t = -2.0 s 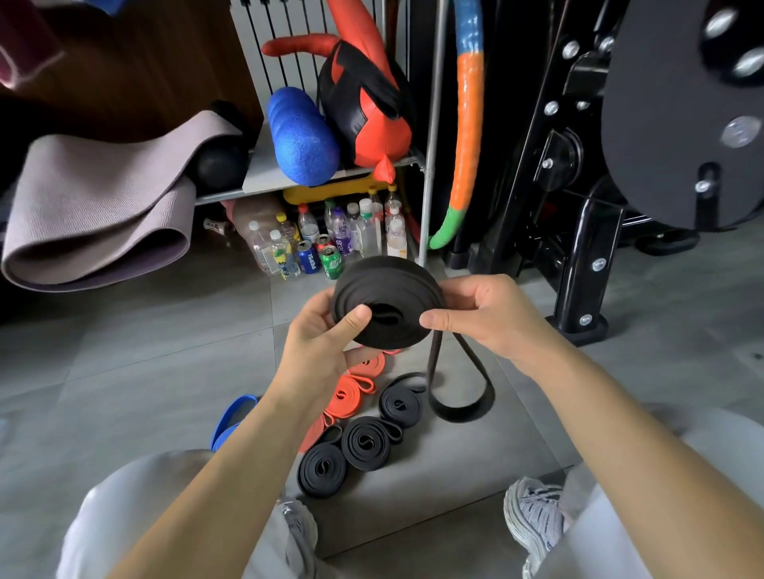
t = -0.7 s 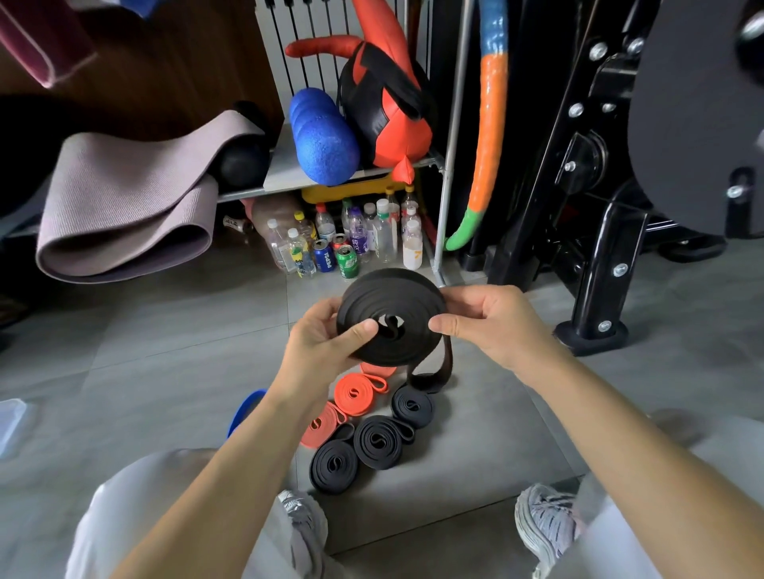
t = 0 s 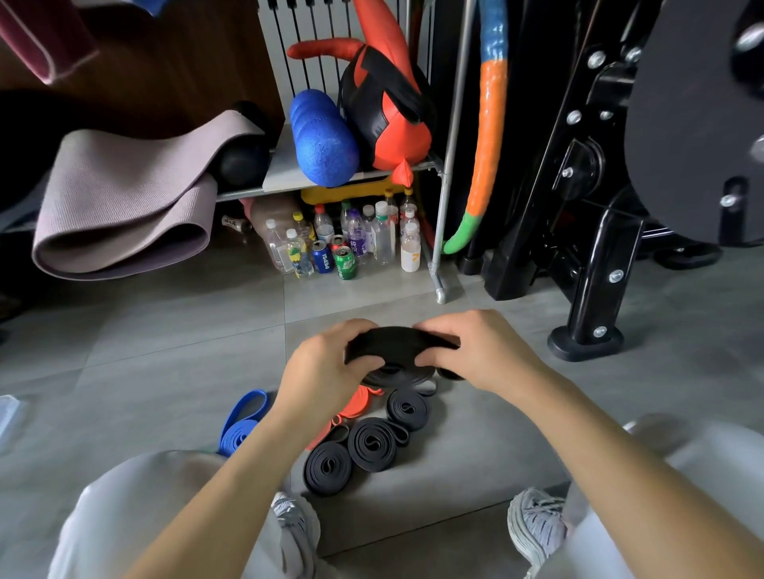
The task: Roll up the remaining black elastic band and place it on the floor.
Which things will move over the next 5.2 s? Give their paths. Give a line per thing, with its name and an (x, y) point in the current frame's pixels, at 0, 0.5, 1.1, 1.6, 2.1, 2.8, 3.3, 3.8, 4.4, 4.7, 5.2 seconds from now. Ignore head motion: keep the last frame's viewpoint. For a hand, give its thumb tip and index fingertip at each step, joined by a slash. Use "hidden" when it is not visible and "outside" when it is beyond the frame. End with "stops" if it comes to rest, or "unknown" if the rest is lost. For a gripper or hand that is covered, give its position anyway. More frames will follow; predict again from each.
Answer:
black elastic band: (398, 355) (389, 326) (385, 325) (418, 332) (410, 395) (409, 403) (414, 402) (371, 432) (371, 442) (371, 441) (355, 447)
black elastic band: (372, 444) (372, 444) (372, 444) (372, 444) (372, 444) (372, 444) (372, 444) hidden hidden hidden (339, 437)
left hand: (376, 353)/(381, 326) (360, 327)/(357, 303) (361, 318)/(356, 301) (358, 347)/(359, 351) (380, 404)/(383, 411) (400, 406)/(385, 407) (403, 400)/(389, 402) (363, 428)/(346, 433) (364, 444)/(370, 457) (363, 440)/(363, 446) (349, 460)/(338, 455)
right hand: (416, 355)/(403, 335) (433, 313)/(424, 285) (393, 329)/(422, 296) (419, 331)/(440, 314) (412, 391)/(423, 373) (401, 373)/(406, 369) (408, 399)/(415, 389) (366, 428)/(372, 413) (362, 431)/(371, 403) (362, 435)/(376, 422) (348, 439)/(347, 426)

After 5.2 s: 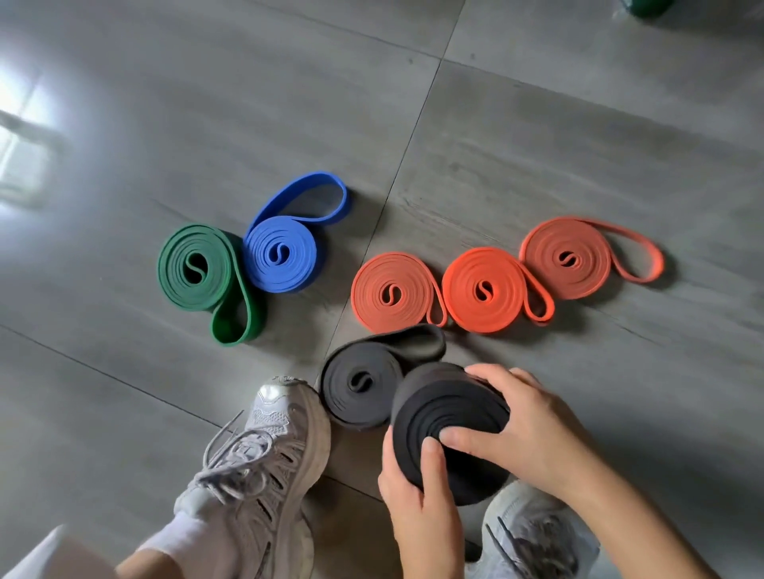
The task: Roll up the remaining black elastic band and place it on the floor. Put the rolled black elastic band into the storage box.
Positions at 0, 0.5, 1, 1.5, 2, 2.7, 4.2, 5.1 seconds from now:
black elastic band: (451, 435) (380, 432) (349, 408) (352, 409) (390, 375) hidden hidden hidden
black elastic band: (430, 377) (365, 380) hidden hidden hidden hidden hidden hidden
left hand: (426, 433)/(412, 407) (363, 430)/(341, 417) (335, 399)/(330, 393) (338, 410)/(350, 386) (369, 361)/(357, 336) unknown
right hand: (451, 443)/(456, 372) (370, 435)/(389, 368) (332, 411)/(368, 352) (334, 412)/(377, 362) (383, 376)/(395, 339) unknown

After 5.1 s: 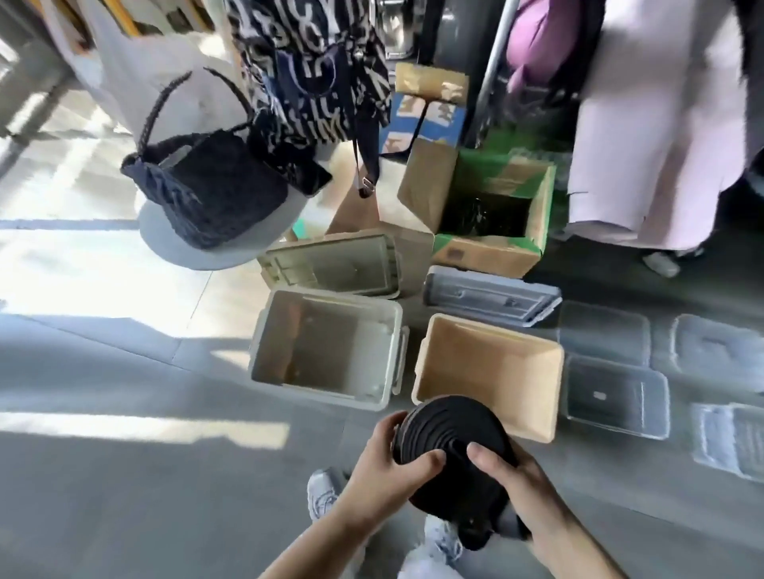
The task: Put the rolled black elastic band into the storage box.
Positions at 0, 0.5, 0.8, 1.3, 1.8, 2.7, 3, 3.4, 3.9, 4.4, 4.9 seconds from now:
black elastic band: (454, 454) (457, 394) (474, 380) (452, 367) (452, 367) (492, 402) (492, 402) (490, 400) (493, 389) (498, 385) (476, 384)
left hand: (447, 461)/(420, 415) (458, 388)/(453, 369) (480, 365)/(473, 363) (452, 351)/(441, 346) (447, 349)/(431, 335) (466, 381)/(489, 365) (460, 376)/(472, 375) (469, 388)/(478, 361) (473, 387)/(485, 369) (461, 402)/(456, 389) (446, 395)/(440, 388)
right hand: (464, 460)/(456, 431) (470, 389)/(466, 382) (484, 367)/(480, 363) (453, 349)/(471, 354) (454, 350)/(469, 341) (493, 389)/(485, 373) (494, 389)/(484, 377) (490, 389)/(484, 372) (500, 377)/(495, 357) (502, 371)/(501, 350) (482, 370)/(477, 357)

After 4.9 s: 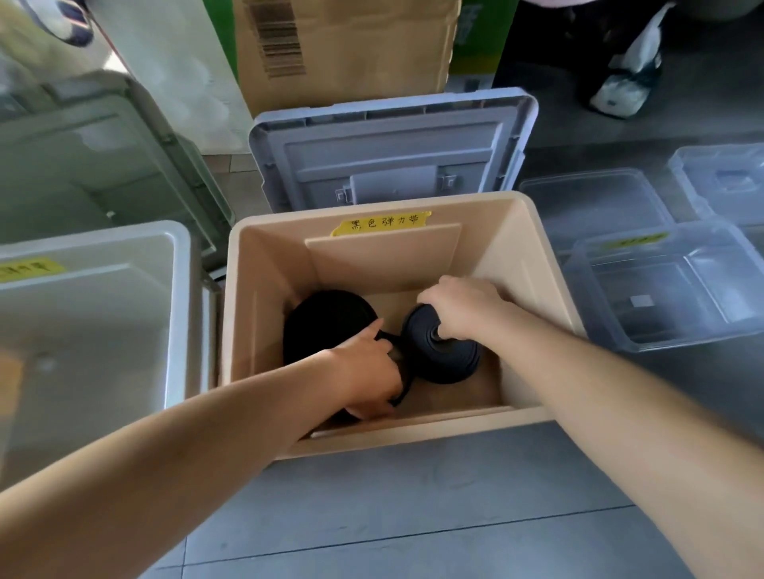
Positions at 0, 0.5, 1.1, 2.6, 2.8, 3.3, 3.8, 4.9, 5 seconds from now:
black elastic band: (442, 343) (437, 321) (427, 327) (427, 327) hidden hidden hidden hidden hidden
black elastic band: hidden hidden (334, 353) (457, 384) (448, 372) (434, 336) (441, 339) (448, 353) (445, 354)
black elastic band: hidden hidden hidden (354, 357) (344, 350) (344, 346) (329, 346) (344, 349) (343, 349)
left hand: (393, 400)/(377, 391) (397, 404)/(391, 385) (313, 358)/(310, 360) (334, 359)/(388, 327) (325, 366)/(382, 341) (338, 391)/(380, 345) (400, 380)/(416, 328) (394, 394)/(407, 339) (390, 397)/(406, 340)
right hand: (442, 323)/(424, 304) (452, 308)/(454, 294) (319, 329)/(350, 303) (458, 365)/(409, 364) (455, 350)/(411, 335) (453, 316)/(445, 296) (435, 294)/(433, 288) (426, 359)/(407, 325) (424, 355)/(405, 322)

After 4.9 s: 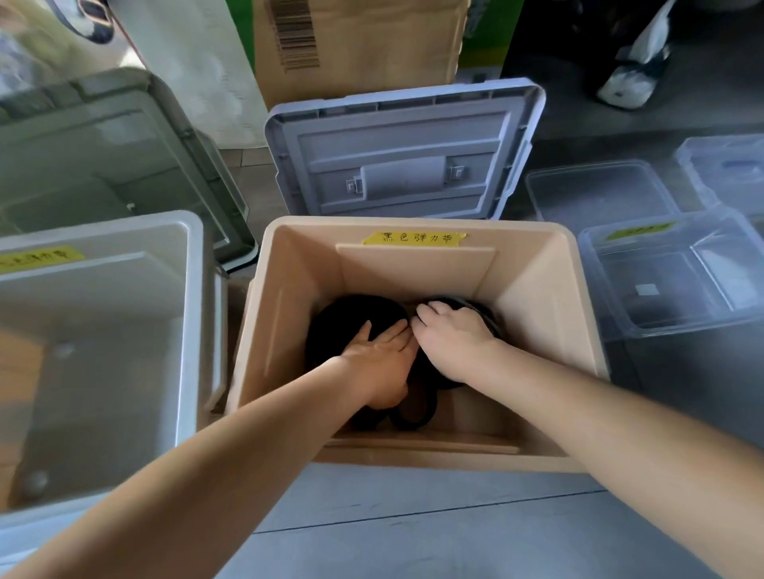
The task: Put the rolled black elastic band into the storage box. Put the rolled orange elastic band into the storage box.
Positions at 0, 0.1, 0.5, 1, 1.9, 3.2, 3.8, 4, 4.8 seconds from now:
black elastic band: (456, 340) (453, 341) (447, 347) (453, 325) hidden hidden hidden hidden hidden
left hand: (404, 378)/(416, 326) (399, 382)/(415, 327) (404, 395)/(419, 334) (302, 346)/(304, 334) unknown
right hand: (435, 345)/(416, 313) (432, 341)/(414, 310) (457, 319)/(437, 289) (502, 355)/(485, 340) unknown

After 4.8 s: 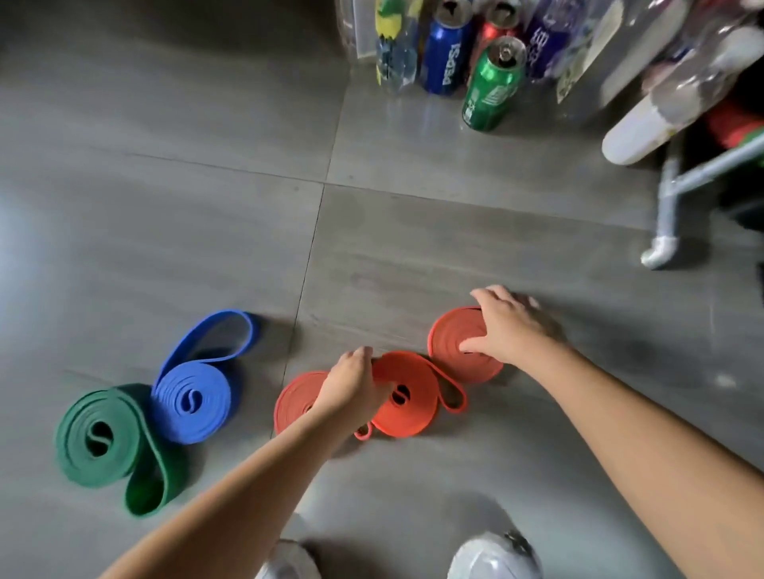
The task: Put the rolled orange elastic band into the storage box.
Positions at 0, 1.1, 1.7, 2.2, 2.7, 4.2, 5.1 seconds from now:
orange elastic band: (466, 345) (408, 385) (409, 386) (412, 385) hidden hidden hidden
orange elastic band: (304, 404) (313, 407) (314, 401) (401, 480) (405, 392) hidden hidden
left hand: (390, 379)/(371, 352) (343, 404)/(339, 384) (295, 403)/(286, 406) (384, 467)/(387, 441) (389, 372)/(371, 347) unknown
right hand: (459, 341)/(474, 293) (404, 377)/(430, 351) (409, 377)/(432, 346) (421, 367)/(432, 340) (408, 389)/(425, 333) unknown

